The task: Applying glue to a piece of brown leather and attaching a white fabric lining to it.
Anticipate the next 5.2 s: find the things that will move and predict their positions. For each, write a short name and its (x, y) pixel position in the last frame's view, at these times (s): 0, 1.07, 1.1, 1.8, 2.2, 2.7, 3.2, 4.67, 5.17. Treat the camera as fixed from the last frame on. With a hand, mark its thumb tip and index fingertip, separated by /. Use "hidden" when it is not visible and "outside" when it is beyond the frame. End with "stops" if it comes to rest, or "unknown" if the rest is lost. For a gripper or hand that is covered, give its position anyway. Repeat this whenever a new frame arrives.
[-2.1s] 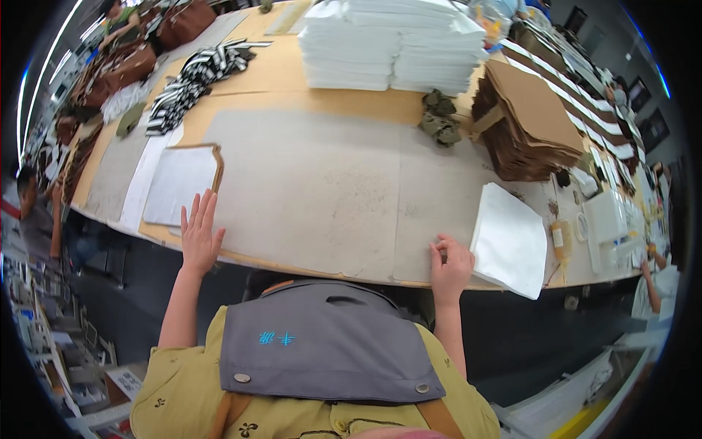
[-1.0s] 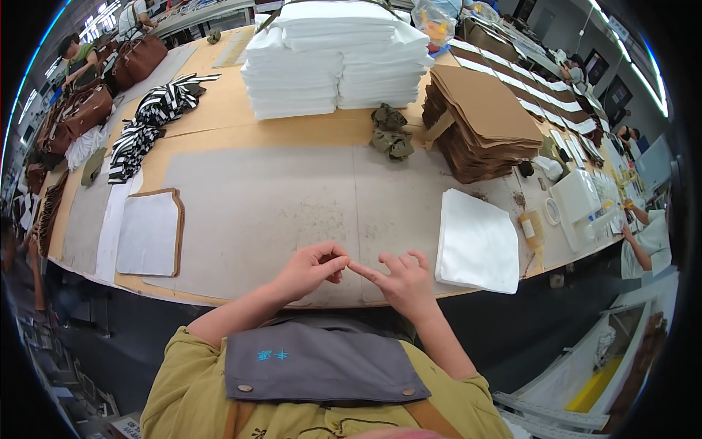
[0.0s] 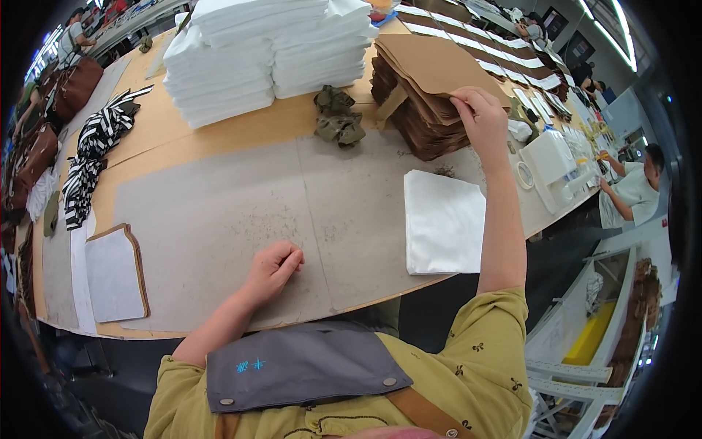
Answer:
brown leather piece: (441, 66) (358, 145) (345, 164) (276, 240) (267, 241) (268, 242) stops
glue squeeze bottle: (507, 199) (507, 199) (507, 199) (507, 199) (508, 188) (534, 202) (388, 206) (376, 204) (367, 205)
left hand: (297, 254)/(299, 262) (259, 225)/(289, 226) (252, 221)/(285, 221) (216, 240)/(212, 222) (209, 243)/(205, 225) (216, 250)/(206, 226) (207, 249)/(204, 226) (214, 250)/(217, 229) (214, 251)/(217, 229)
right hand: (454, 99)/(456, 96) (340, 202)/(334, 202) (319, 234)/(313, 236) (489, 195)/(499, 180) (503, 186)/(526, 176) (556, 218)/(520, 189) (386, 227)/(385, 182) (360, 218)/(373, 191) (342, 208)/(374, 187)

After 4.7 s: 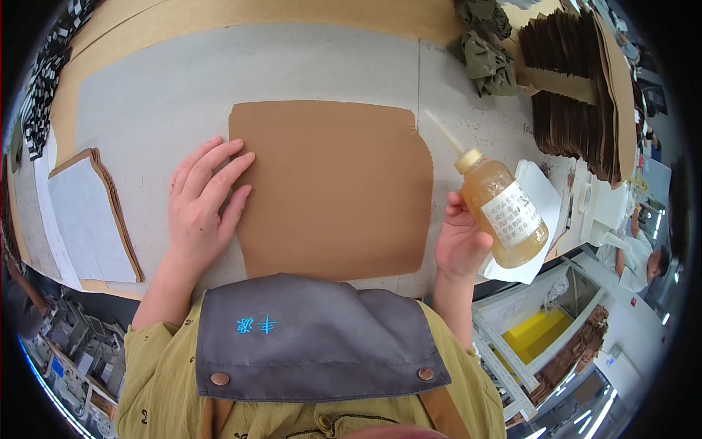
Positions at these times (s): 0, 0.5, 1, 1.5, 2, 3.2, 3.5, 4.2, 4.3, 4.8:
glue squeeze bottle: (501, 211) (489, 202) (477, 201) (448, 191) (379, 179) (304, 204) (358, 212) (265, 325) (150, 318) (138, 192)
left hand: (235, 187)/(244, 157) (235, 188)/(244, 158) (235, 188)/(244, 158) (239, 190)/(247, 159) (246, 191)/(252, 161) (250, 195)/(255, 157) (247, 194)/(253, 158) (246, 252)/(244, 228) (250, 270)/(245, 251) (264, 282)/(253, 265)
right hand: (490, 239)/(490, 169) (480, 222)/(490, 162) (465, 218)/(480, 160) (454, 213)/(465, 151) (414, 207)/(434, 134) (289, 239)/(322, 135) (343, 230)/(390, 146) (516, 247)/(485, 103) (472, 194)/(427, 72) (332, 118)/(346, 53)

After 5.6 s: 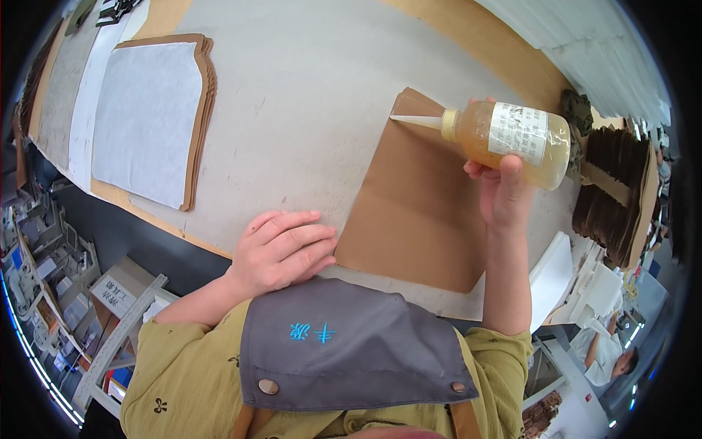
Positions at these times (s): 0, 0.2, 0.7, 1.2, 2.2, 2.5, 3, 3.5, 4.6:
glue squeeze bottle: (508, 139) (501, 151) (482, 189) (507, 154) (448, 234) (446, 247) (594, 242) (575, 210) (573, 219)
left hand: (328, 253)/(330, 243) (321, 247)/(323, 246) (317, 244)/(320, 246) (317, 244)/(318, 247) (315, 242)/(318, 245) (314, 240)/(317, 242) (294, 230)/(300, 227) (293, 235)/(301, 230) (297, 238)/(302, 232)
right hand: (512, 159)/(492, 104) (506, 175)/(485, 115) (483, 227)/(460, 140) (510, 181)/(493, 116) (447, 284)/(421, 186) (449, 293)/(420, 204) (603, 271)/(593, 209) (575, 221)/(570, 192) (566, 238)/(572, 181)

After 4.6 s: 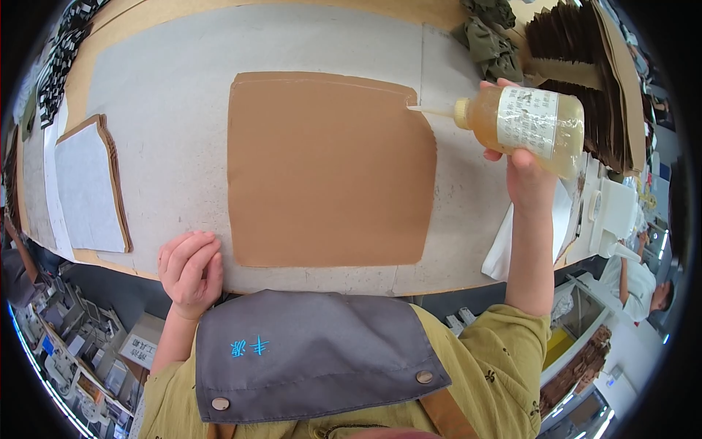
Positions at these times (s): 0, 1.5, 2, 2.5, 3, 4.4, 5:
glue squeeze bottle: (521, 126) (534, 166) (531, 174) (527, 199) (538, 200) (511, 246) (499, 302)
left hand: (214, 250)/(213, 243) (212, 248)/(212, 240) (211, 248)/(212, 240) (208, 244)/(210, 239) (209, 242)/(210, 237) (203, 237)/(207, 232) (229, 250)/(237, 243)
right hand: (513, 154)/(508, 82) (527, 200)/(516, 122) (524, 208)/(515, 131) (522, 238)/(509, 151) (536, 237)/(521, 154) (510, 290)/(496, 203) (480, 343)/(505, 247)

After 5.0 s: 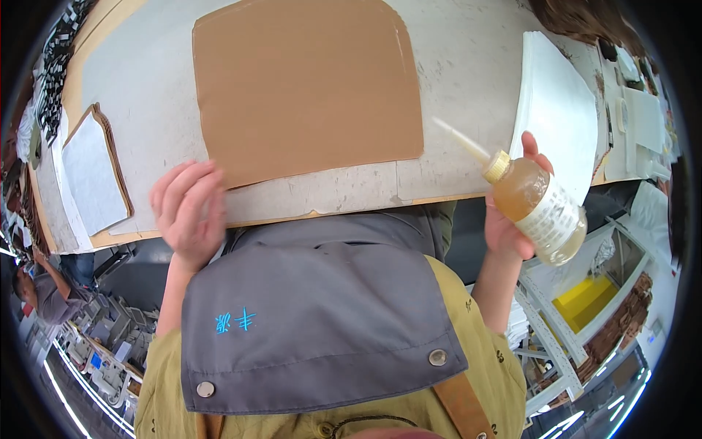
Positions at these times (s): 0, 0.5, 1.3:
glue squeeze bottle: (536, 206) (503, 231) (468, 216)
left hand: (214, 184)/(217, 172) (299, 181)/(314, 167) (194, 184)/(197, 172)
right hand: (522, 258)/(529, 143) (490, 266)/(505, 178) (450, 255)/(470, 162)

